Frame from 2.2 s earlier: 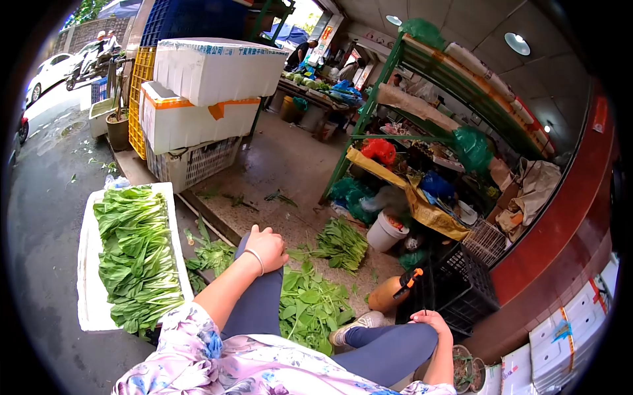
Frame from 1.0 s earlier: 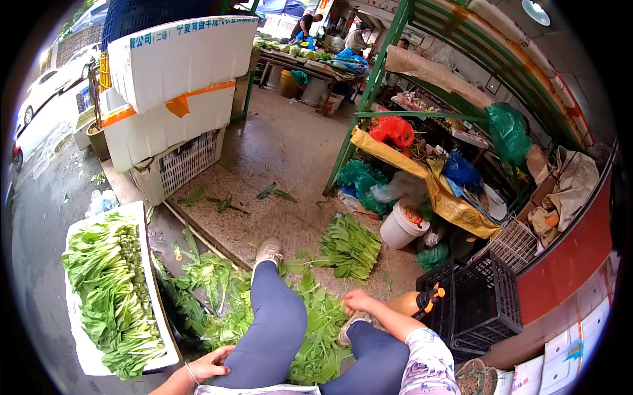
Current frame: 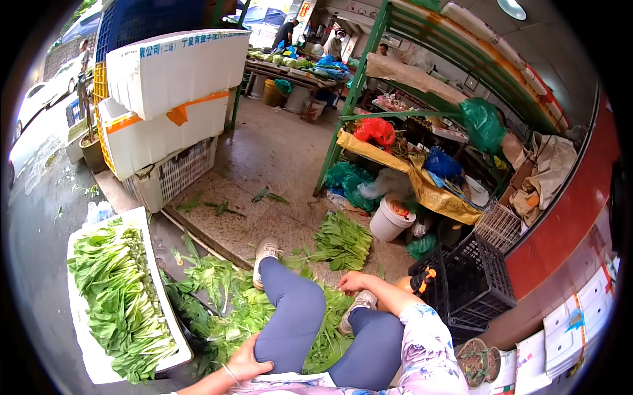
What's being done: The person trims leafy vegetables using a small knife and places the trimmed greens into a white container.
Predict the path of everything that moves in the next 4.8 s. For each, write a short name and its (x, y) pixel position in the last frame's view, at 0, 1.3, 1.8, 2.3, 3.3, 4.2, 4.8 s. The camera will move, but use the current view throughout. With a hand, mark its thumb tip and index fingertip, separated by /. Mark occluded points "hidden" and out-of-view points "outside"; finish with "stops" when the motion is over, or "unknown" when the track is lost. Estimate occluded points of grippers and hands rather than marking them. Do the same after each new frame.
small knife with green handle: hidden hidden (382, 288) hidden hidden (305, 234) (364, 217)
left hand: (272, 365)/(259, 335) (248, 371)/(246, 346) (239, 368)/(240, 343) (229, 371)/(225, 346) (295, 271)/(297, 263) (296, 280)/(303, 273) (313, 278)/(317, 272)
right hand: (337, 291)/(337, 288) (353, 288)/(351, 286) (367, 280)/(367, 281) (382, 290)/(383, 288) (344, 287)/(345, 282) (307, 237)/(306, 234) (353, 220)/(365, 217)

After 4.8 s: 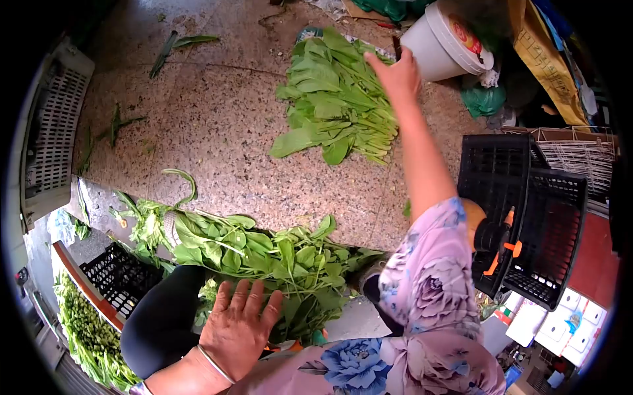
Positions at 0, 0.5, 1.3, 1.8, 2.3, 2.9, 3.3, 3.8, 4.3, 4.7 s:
small knife with green handle: (398, 48) (382, 74) (352, 124) (354, 172) (328, 202) (314, 285) (321, 305) (297, 304) (321, 253) (325, 232)
stacked pile of leafy greens: (341, 97) (330, 112) (272, 166) (273, 192) stops
bunch of trimmed leafy greens: hidden hidden hidden hidden hidden hidden (281, 306) (277, 303) (265, 301) (269, 298)
left hand: (267, 324)/(275, 295) (252, 320)/(259, 291) (257, 307)/(265, 286) (256, 315)/(266, 297) (259, 318)/(267, 302) (277, 304)/(297, 284) (299, 308)/(298, 304) (296, 305)/(290, 307) (287, 304)/(279, 299) (273, 311)/(268, 300)
right hand: (370, 55)/(399, 47) (358, 98)/(377, 95) (322, 140)/(349, 124) (339, 181)/(343, 176) (303, 209)/(320, 205) (286, 287)/(292, 279) (314, 304)/(309, 284) (304, 311)/(294, 289) (331, 220)/(326, 217) (316, 213)/(315, 212)

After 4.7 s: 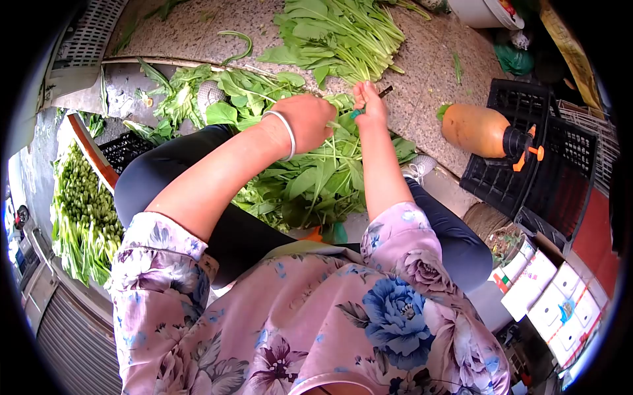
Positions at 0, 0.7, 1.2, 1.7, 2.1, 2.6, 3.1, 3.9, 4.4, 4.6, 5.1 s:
small knife with green handle: (372, 102) (429, 126) (376, 132) (370, 130) (367, 113) (391, 127) (372, 95) (364, 139) (393, 69) (388, 56) (385, 106)
bunch of trimmed leafy greens: (331, 108) (345, 96) (332, 104) (326, 100) (314, 104) (275, 98) (299, 91) (329, 101) (311, 96) (313, 91) (325, 96)
left hand: (328, 130)/(322, 124) (345, 110)/(341, 99) (362, 102)/(357, 113) (360, 103)/(352, 110) (338, 109)/(332, 108) (312, 60)/(307, 70) (314, 91)/(298, 89) (344, 115)/(334, 105) (319, 102)/(312, 93) (321, 97)/(313, 88) (334, 100)/(348, 88)
right hand: (367, 81)/(365, 83) (403, 111)/(411, 107) (388, 109)/(367, 94) (377, 107)/(361, 98) (350, 106)/(351, 112) (377, 129)/(374, 131) (363, 98)/(367, 95) (369, 119)/(353, 113) (379, 63)/(385, 62) (378, 55)/(386, 55) (367, 100)/(362, 99)

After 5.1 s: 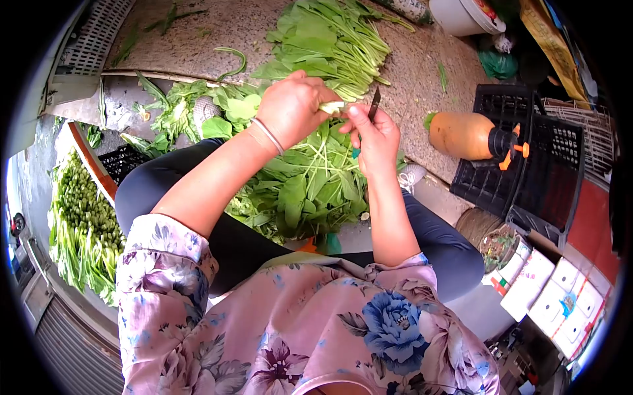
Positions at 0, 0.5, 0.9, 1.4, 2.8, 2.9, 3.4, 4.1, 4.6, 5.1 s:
small knife with green handle: (370, 115) (348, 136) (369, 113) (390, 90) (383, 73) (375, 62) (398, 57) (389, 127) (381, 124) (368, 137)
bunch of trimmed leafy greens: (315, 107) (312, 100) (298, 105) (306, 93) (309, 142) (292, 118) (266, 111) (302, 95) (312, 132) (286, 141)
left hand: (323, 111)/(335, 98) (332, 114)/(319, 99) (314, 111)/(305, 103) (315, 99)/(321, 82) (312, 147)/(317, 140) (307, 119)/(315, 111) (327, 115)/(317, 98) (347, 103)/(359, 82) (362, 100)/(357, 103) (326, 119)/(322, 119)
right hand: (353, 109)/(348, 109) (349, 113)/(337, 100) (371, 87)/(375, 88) (376, 75)/(382, 79) (371, 73)/(380, 71) (368, 64)/(378, 59) (387, 44)/(388, 45) (370, 99)/(369, 91) (391, 108)/(371, 119) (361, 121)/(359, 112)

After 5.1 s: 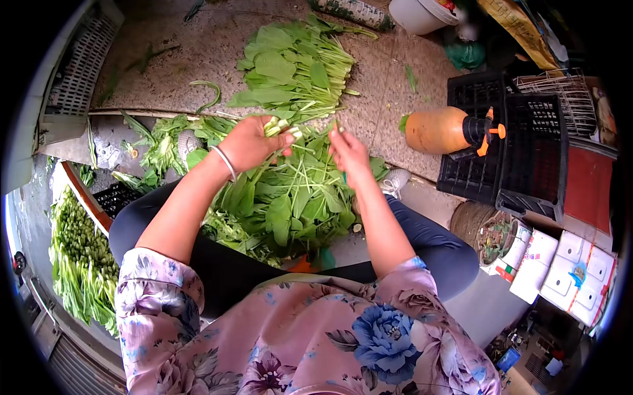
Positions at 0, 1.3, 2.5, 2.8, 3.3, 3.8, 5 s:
small knife with green handle: (341, 148) (340, 167) (333, 117) (341, 133) (355, 132) (383, 113) (407, 121)
bunch of trimmed leafy greens: (259, 163) (282, 162) (273, 158) (276, 170) (277, 178) (242, 111) (317, 162)
left hand: (293, 137)/(290, 138) (323, 149)/(319, 149) (296, 172)/(286, 171) (291, 193)/(291, 179) (288, 199)/(281, 169) (283, 121)/(272, 112) (358, 109)/(360, 107)
right hand: (331, 134)/(330, 126) (344, 151)/(326, 141) (336, 92)/(336, 99) (336, 115)/(339, 114) (345, 117)/(347, 116) (366, 107)/(367, 101) (376, 113)/(376, 108)

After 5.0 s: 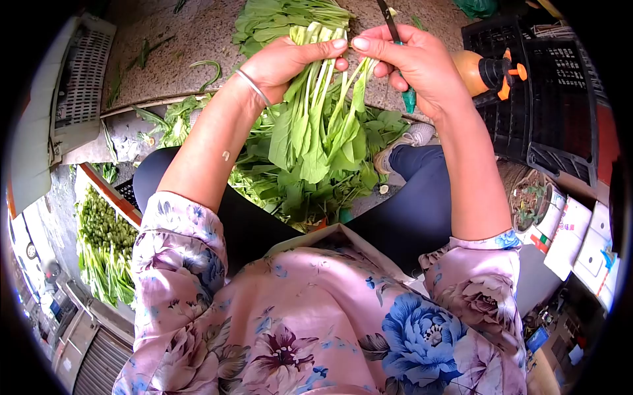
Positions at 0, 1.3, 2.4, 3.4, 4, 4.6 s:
small knife with green handle: (399, 49) (388, 89) (344, 97) (344, 128) (334, 124) (347, 68)
bunch of trimmed leafy greens: (311, 107) (299, 109) (207, 90) (276, 124) (268, 134) (216, 100)
left hand: (343, 45)/(348, 46) (340, 88)/(341, 71) (217, 47)/(222, 47) (312, 110)/(307, 95) (292, 112)/(301, 97) (168, 51)/(175, 45)
right hand: (359, 43)/(363, 43) (378, 69)/(357, 55) (337, 68)/(337, 74) (340, 98)/(330, 115) (337, 100)/(325, 110) (380, 138)/(385, 138)

